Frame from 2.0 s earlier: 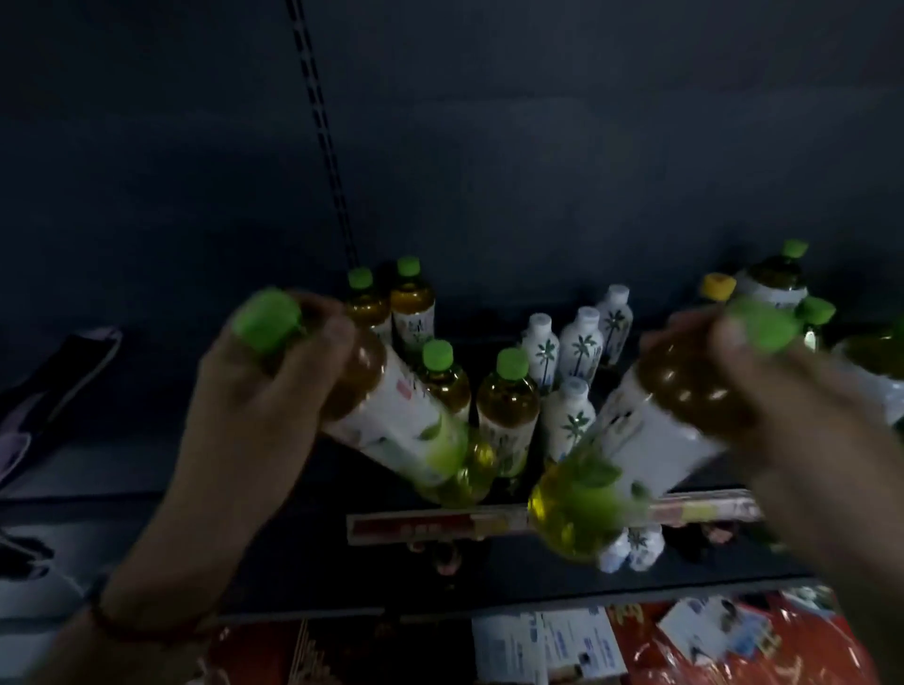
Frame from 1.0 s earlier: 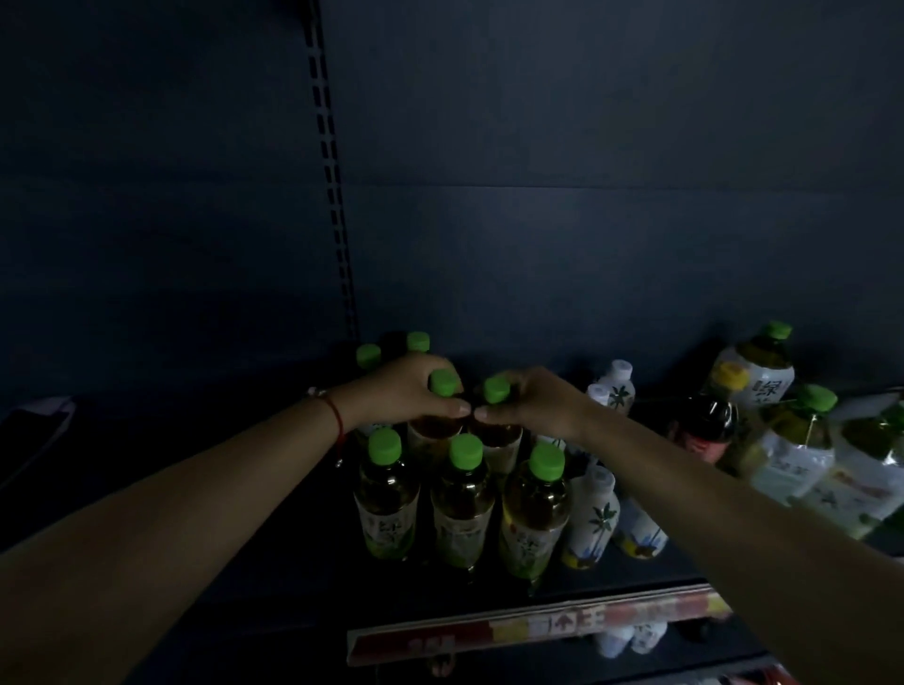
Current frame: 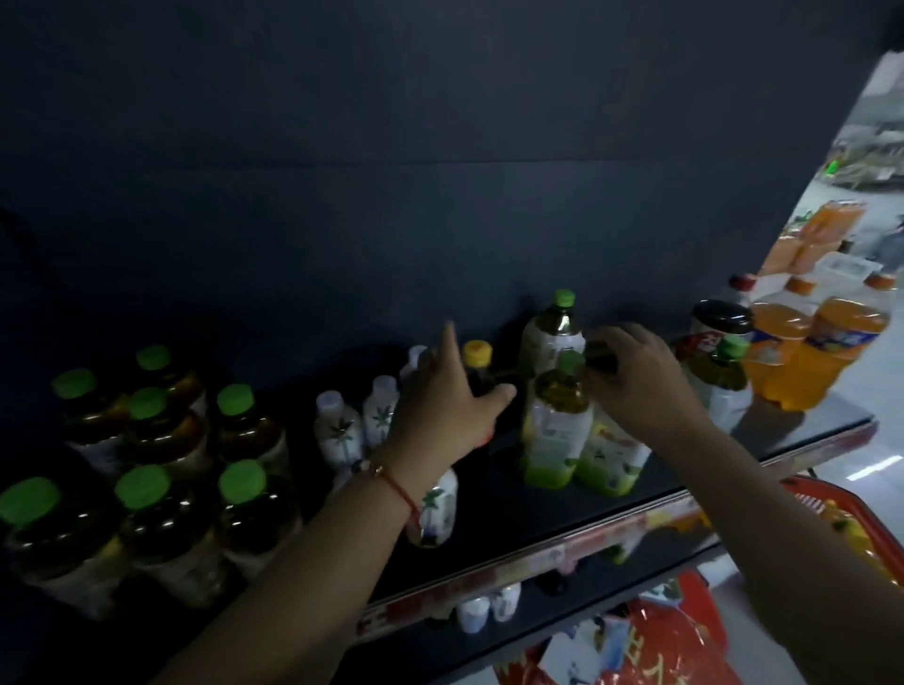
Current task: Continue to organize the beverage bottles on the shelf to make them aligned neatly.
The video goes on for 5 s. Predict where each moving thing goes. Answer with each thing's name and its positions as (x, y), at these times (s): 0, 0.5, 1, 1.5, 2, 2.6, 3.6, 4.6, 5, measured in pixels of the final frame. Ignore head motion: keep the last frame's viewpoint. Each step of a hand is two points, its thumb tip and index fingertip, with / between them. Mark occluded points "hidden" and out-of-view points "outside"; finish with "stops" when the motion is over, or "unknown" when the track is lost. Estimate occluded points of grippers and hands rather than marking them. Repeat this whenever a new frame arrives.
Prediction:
yellow-capped cola bottle: (479, 384) (508, 380) (644, 329) (631, 348) (638, 379) outside (396, 621) stops
large red-capped cola bottle: (718, 322) (718, 322) (718, 322) (700, 336) (807, 246) outside (605, 618) (574, 534) (574, 535)
left hand: (513, 389)/(450, 327) (536, 361)/(491, 354) (646, 276)/(614, 276) (631, 292)/(595, 293) (638, 317)/(603, 318) outside (422, 605)/(379, 593) (498, 602)/(479, 568) (494, 631)/(483, 601)
right hand: (583, 372)/(586, 338) (619, 405)/(614, 353) (726, 265)/(751, 248) (689, 300)/(695, 302) (892, 179)/(902, 181) (714, 677)/(740, 682) (605, 601)/(621, 613) (555, 555)/(575, 529) (498, 604)/(501, 564)

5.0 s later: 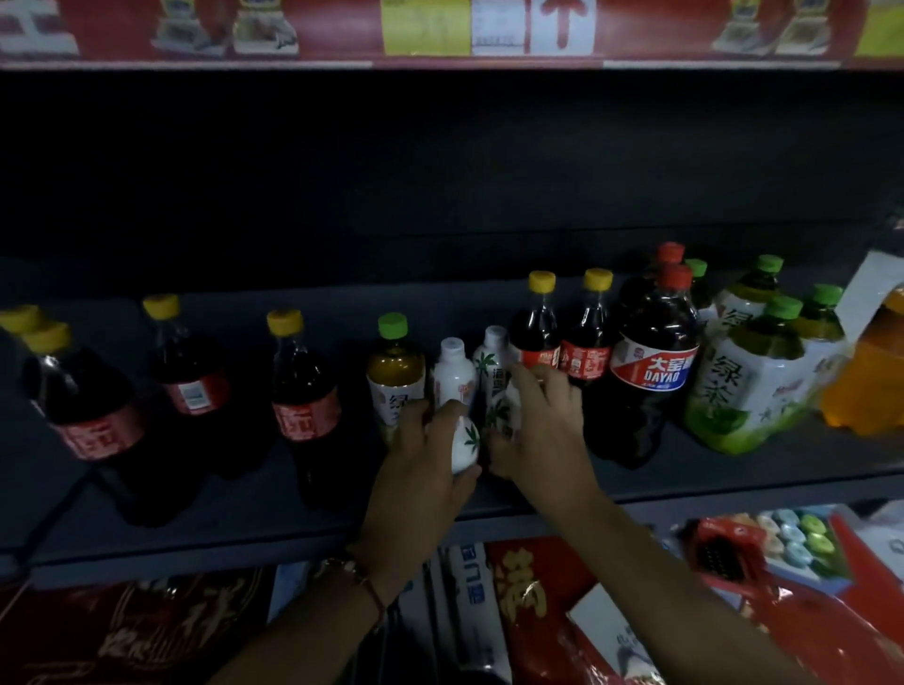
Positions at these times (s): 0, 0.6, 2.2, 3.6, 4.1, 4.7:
small white coconut drink bottle: (455, 445) (400, 525) outside hidden hidden hidden
small white coconut drink bottle: (517, 417) (535, 496) outside outside stops
small green tea bottle: (395, 379) (395, 379) hidden (408, 395) (393, 443) (308, 479)
small white coconut drink bottle: (452, 376) (452, 376) hidden (452, 390) (468, 456) (741, 473)
left hand: (481, 472)/(464, 402) (423, 515)/(346, 447) outside (423, 380)/(374, 302) (429, 448)/(366, 381) (256, 325)/(189, 338)
right hand: (496, 434)/(508, 362) (533, 444)/(540, 427) outside (452, 350)/(458, 323) (447, 420)/(453, 439) (716, 269)/(673, 313)

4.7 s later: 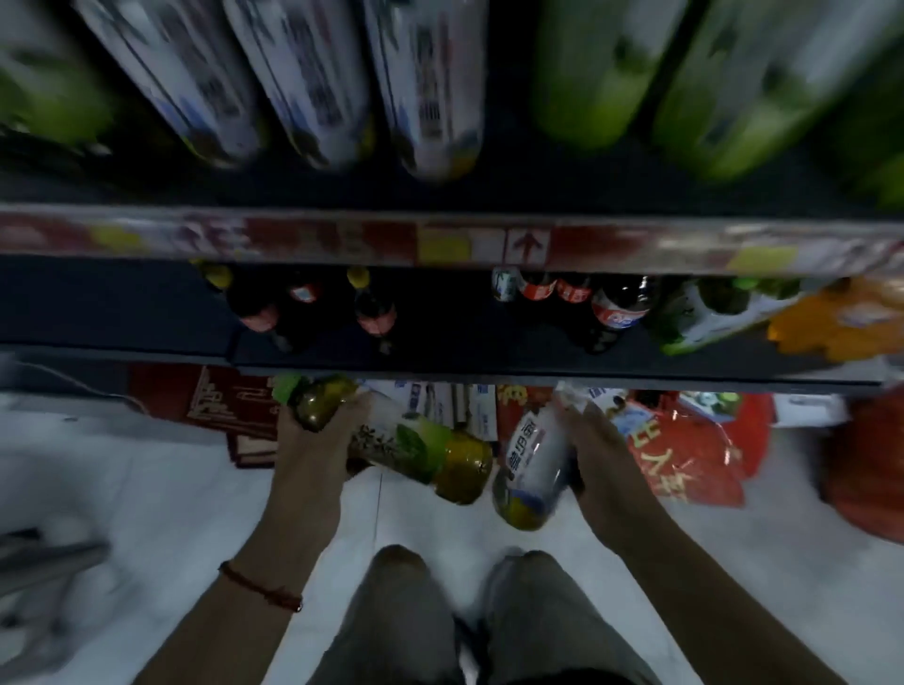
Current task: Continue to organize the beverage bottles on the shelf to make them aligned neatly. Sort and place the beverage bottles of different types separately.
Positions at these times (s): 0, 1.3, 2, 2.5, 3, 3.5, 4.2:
small green tea bottle: (393, 438) outside outside outside outside stops
small white coconut drink bottle: (537, 463) (486, 68) (491, 81) (489, 78) (498, 76) stops
right hand: (553, 402)/(538, 406) outside outside outside (546, 165)/(550, 93) (565, 315)/(570, 277) (544, 277)/(549, 229)

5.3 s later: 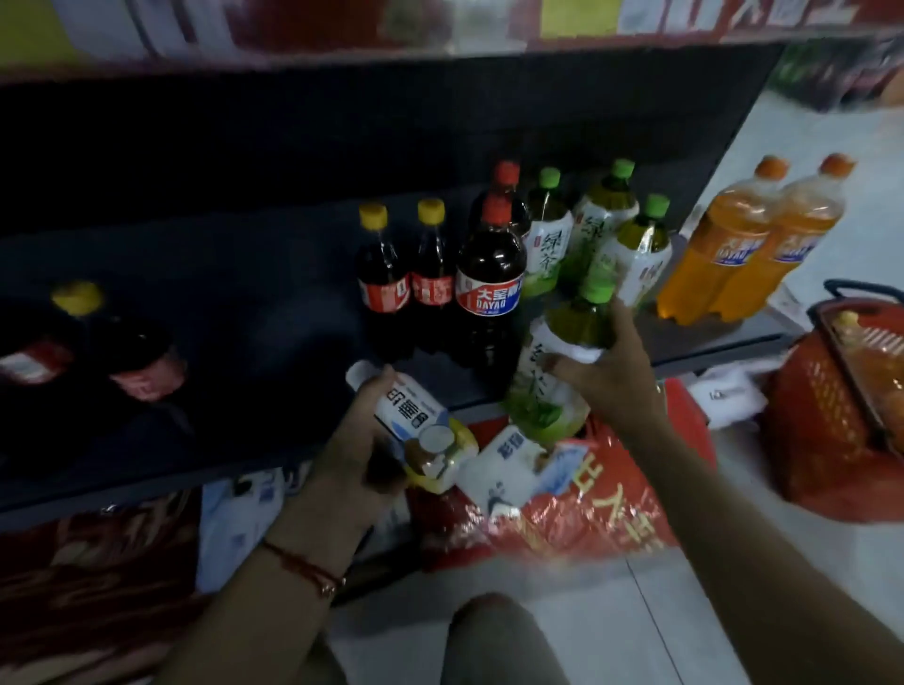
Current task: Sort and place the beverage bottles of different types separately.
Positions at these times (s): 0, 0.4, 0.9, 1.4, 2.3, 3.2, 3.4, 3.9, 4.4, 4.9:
small white coconut drink bottle: (414, 427) hidden hidden hidden outside hidden hidden hidden hidden hidden
large green tea bottle: (562, 364) outside hidden hidden outside outside stops
large green tea bottle: (634, 257) (634, 257) (634, 257) (634, 257) (634, 257) (634, 257) (634, 257) (612, 302) (587, 335) (655, 412)
large green tea bottle: (542, 236) (542, 236) (542, 236) (542, 236) (542, 236) (542, 236) (542, 236) (542, 236) (555, 249) (787, 338)
left hand: (389, 369)/(435, 397) (108, 166)/(298, 349) unknown

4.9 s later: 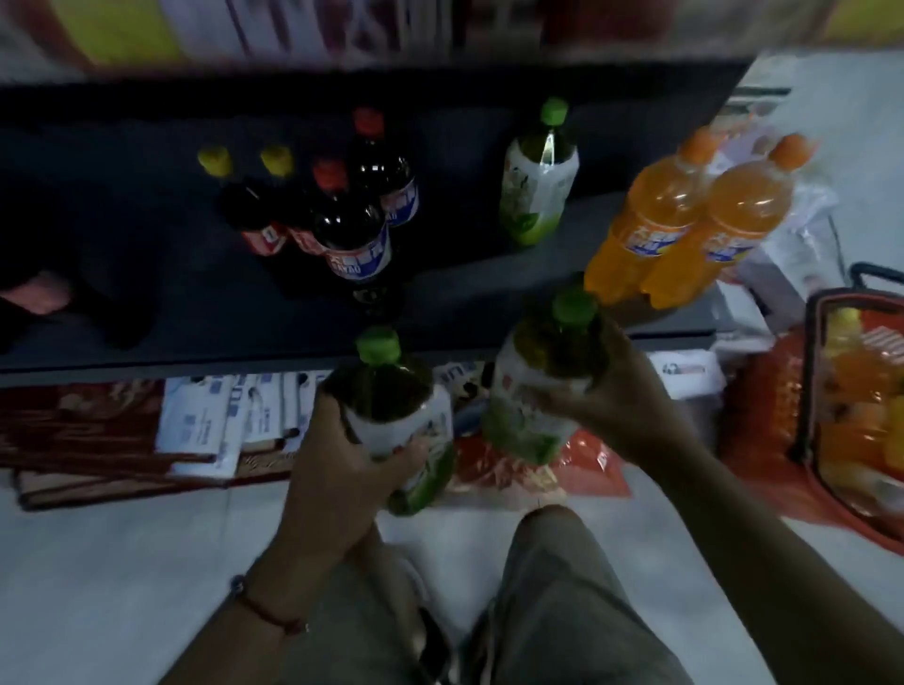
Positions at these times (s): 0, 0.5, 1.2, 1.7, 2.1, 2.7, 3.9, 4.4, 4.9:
large green tea bottle: (397, 424) hidden hidden outside outside outside stops
large green tea bottle: (544, 379) hidden hidden outside outside outside stops
orange soda bottle: outside outside outside outside outside outside hidden (513, 150) (459, 277)
orange soda bottle: outside outside outside outside outside outside hidden (768, 125) (577, 270)

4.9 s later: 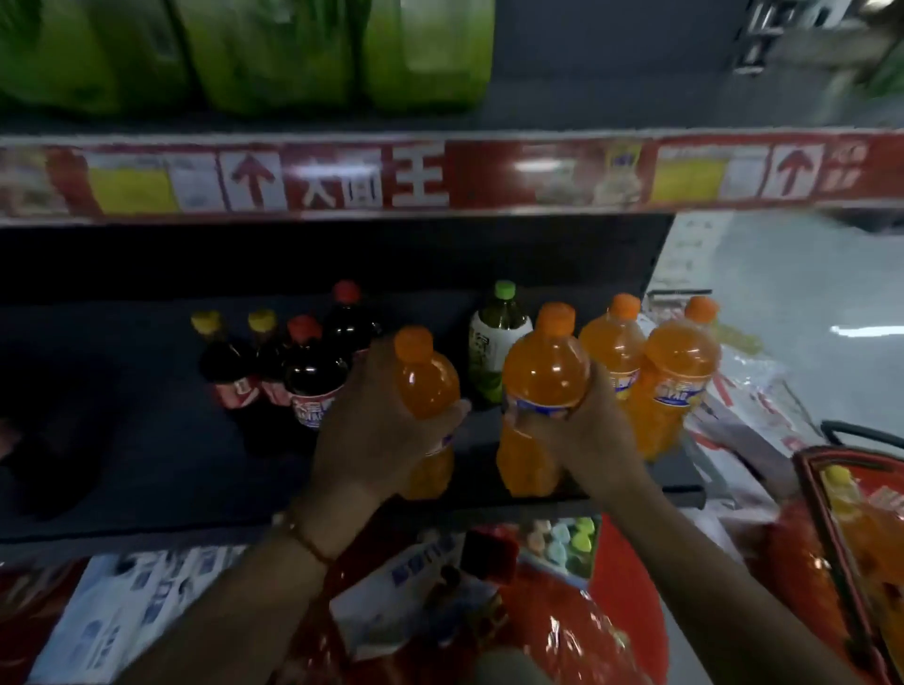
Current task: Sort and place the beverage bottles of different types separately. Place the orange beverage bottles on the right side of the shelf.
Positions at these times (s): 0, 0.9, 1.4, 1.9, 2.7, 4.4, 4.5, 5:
large green tea bottle: (499, 342) (499, 342) (492, 345) (453, 434) (499, 386) outside outside hidden
orange soda bottle: (422, 412) (392, 412) (376, 402) stops
left hand: (477, 404)/(415, 342) (409, 390)/(388, 344) (414, 393)/(393, 343) (404, 391)/(398, 337) (353, 453)/(380, 402) unknown
right hand: (507, 420)/(554, 357) (438, 402)/(459, 335) (465, 330)/(516, 307) (431, 427)/(485, 376) (493, 437)/(505, 327) outside unknown

